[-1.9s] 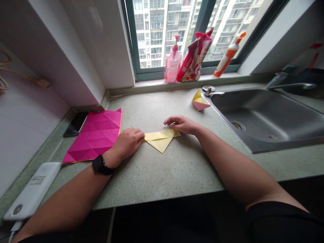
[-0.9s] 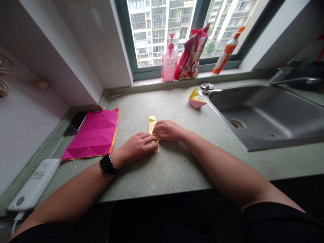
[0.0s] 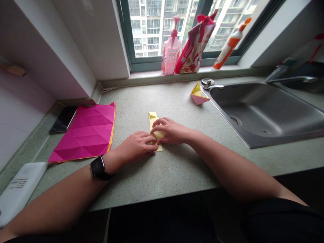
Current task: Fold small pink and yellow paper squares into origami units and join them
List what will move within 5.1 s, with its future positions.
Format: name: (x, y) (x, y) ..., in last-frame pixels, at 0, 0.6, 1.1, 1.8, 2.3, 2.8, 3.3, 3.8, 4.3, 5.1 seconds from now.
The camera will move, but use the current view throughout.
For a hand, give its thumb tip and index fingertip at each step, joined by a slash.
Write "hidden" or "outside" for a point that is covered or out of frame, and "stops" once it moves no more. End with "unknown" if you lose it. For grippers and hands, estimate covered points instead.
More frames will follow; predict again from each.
yellow folded origami paper: (156, 132) (156, 133) (156, 133) (157, 132) (157, 133) (158, 130) (160, 131) (156, 124) (145, 117) (145, 122)
left hand: (156, 151)/(158, 150) (153, 157)/(152, 157) (153, 157)/(153, 158) (152, 158)/(152, 158) (151, 158)/(150, 159) (155, 156)/(149, 159) (157, 153)/(156, 146) (146, 135)/(151, 135) (128, 114)/(128, 115) (151, 140)/(150, 138)
right hand: (157, 143)/(151, 136) (153, 147)/(150, 136) (153, 148)/(148, 135) (157, 144)/(150, 130) (158, 145)/(150, 130) (162, 119)/(159, 114) (162, 126)/(158, 116) (162, 118)/(159, 117) (158, 126)/(157, 124) (156, 133)/(152, 134)

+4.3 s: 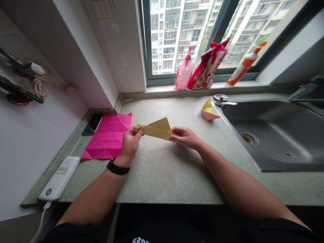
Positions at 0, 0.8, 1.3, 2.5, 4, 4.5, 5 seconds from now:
yellow folded origami paper: (157, 130) (157, 133) (159, 132) (159, 132) (160, 133) (154, 137) (156, 141)
left hand: (144, 127)/(144, 126) (161, 150)/(160, 148) (160, 146)/(161, 148) (158, 145)/(158, 144) (155, 145)/(160, 144) (151, 143)/(155, 141) (159, 149)/(162, 142)
right hand: (168, 138)/(167, 135) (166, 144)/(162, 144) (165, 143)/(161, 143) (163, 146)/(162, 147) (169, 137)/(165, 133) (164, 147)/(158, 148) (170, 136)/(165, 134)

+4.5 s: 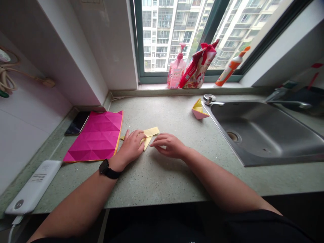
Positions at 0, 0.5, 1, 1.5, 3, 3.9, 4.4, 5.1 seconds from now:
yellow folded origami paper: (146, 136) (148, 140) (143, 134) (143, 134) (143, 134) (150, 140) (155, 148) (155, 147)
left hand: (143, 142)/(147, 140) (151, 148)/(153, 141) (146, 146)/(155, 143) (151, 149)/(157, 144) (152, 148)/(152, 148) (147, 143)/(146, 132) (155, 159)/(156, 136) (155, 158)/(156, 138)
right hand: (156, 146)/(149, 148) (161, 135)/(156, 133) (157, 143)/(156, 144) (158, 140)/(158, 141) (158, 142)/(156, 132) (160, 134)/(157, 130) (158, 134)/(156, 133) (158, 135)/(157, 133)

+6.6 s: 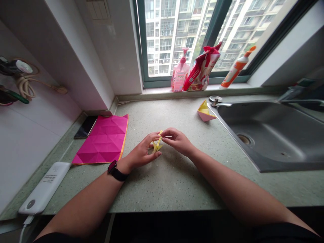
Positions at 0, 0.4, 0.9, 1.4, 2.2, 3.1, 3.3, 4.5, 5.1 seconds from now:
yellow folded origami paper: (157, 144) (157, 143) (154, 141) (154, 141) (154, 140) (156, 136) (157, 136) (157, 134) (160, 140)
left hand: (162, 155)/(163, 138) (160, 150)/(163, 140) (156, 145)/(161, 140) (156, 146)/(161, 136) (152, 144)/(157, 136) (159, 145)/(156, 132) (158, 146)/(156, 131) (152, 136)/(149, 139) (160, 150)/(161, 140)
right hand: (161, 139)/(161, 137) (161, 139)/(161, 138) (160, 140)/(160, 140) (161, 141)/(158, 139) (161, 142)/(158, 141) (164, 141)/(162, 145) (161, 146)/(159, 145) (164, 140)/(168, 121) (164, 142)/(158, 137)

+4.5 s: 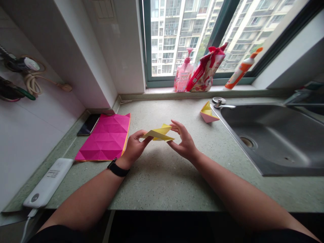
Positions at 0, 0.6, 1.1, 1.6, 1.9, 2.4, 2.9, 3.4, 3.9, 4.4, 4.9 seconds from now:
yellow folded origami paper: (159, 134) (163, 140) (161, 140) (160, 144) (160, 145) (161, 145) (161, 146) (161, 146) (162, 146) (160, 148) (161, 151)
left hand: (154, 136)/(151, 138) (162, 150)/(163, 140) (158, 149)/(162, 152) (165, 161)/(169, 162) (166, 162)/(173, 153) (165, 156)/(167, 143) (163, 153)/(161, 139) (154, 149)/(155, 137) (161, 158)/(165, 150) (156, 147)/(158, 150) (157, 145)/(154, 152)
right hand: (167, 140)/(171, 121) (166, 142)/(160, 137) (172, 140)/(164, 142) (165, 143)/(158, 142) (161, 144)/(156, 139) (162, 141)/(158, 134) (160, 152)/(159, 135) (163, 147)/(161, 134) (168, 138)/(165, 122) (163, 146)/(162, 147) (164, 145)/(165, 148)

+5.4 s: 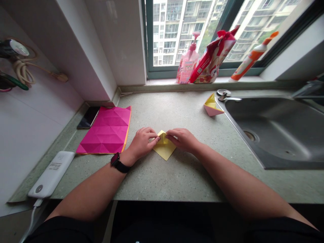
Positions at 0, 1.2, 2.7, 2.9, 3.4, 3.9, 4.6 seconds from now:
left hand: (159, 138)/(160, 141) (161, 140)/(166, 137) (153, 146)/(157, 150) (151, 146)/(155, 150) (154, 138)/(153, 139) (161, 154)/(165, 141) (162, 160)/(166, 136)
right hand: (167, 137)/(167, 140) (165, 135)/(162, 131) (170, 140)/(165, 132) (172, 139)/(168, 128) (176, 140)/(170, 128) (175, 126)/(172, 126) (172, 136)/(167, 128)

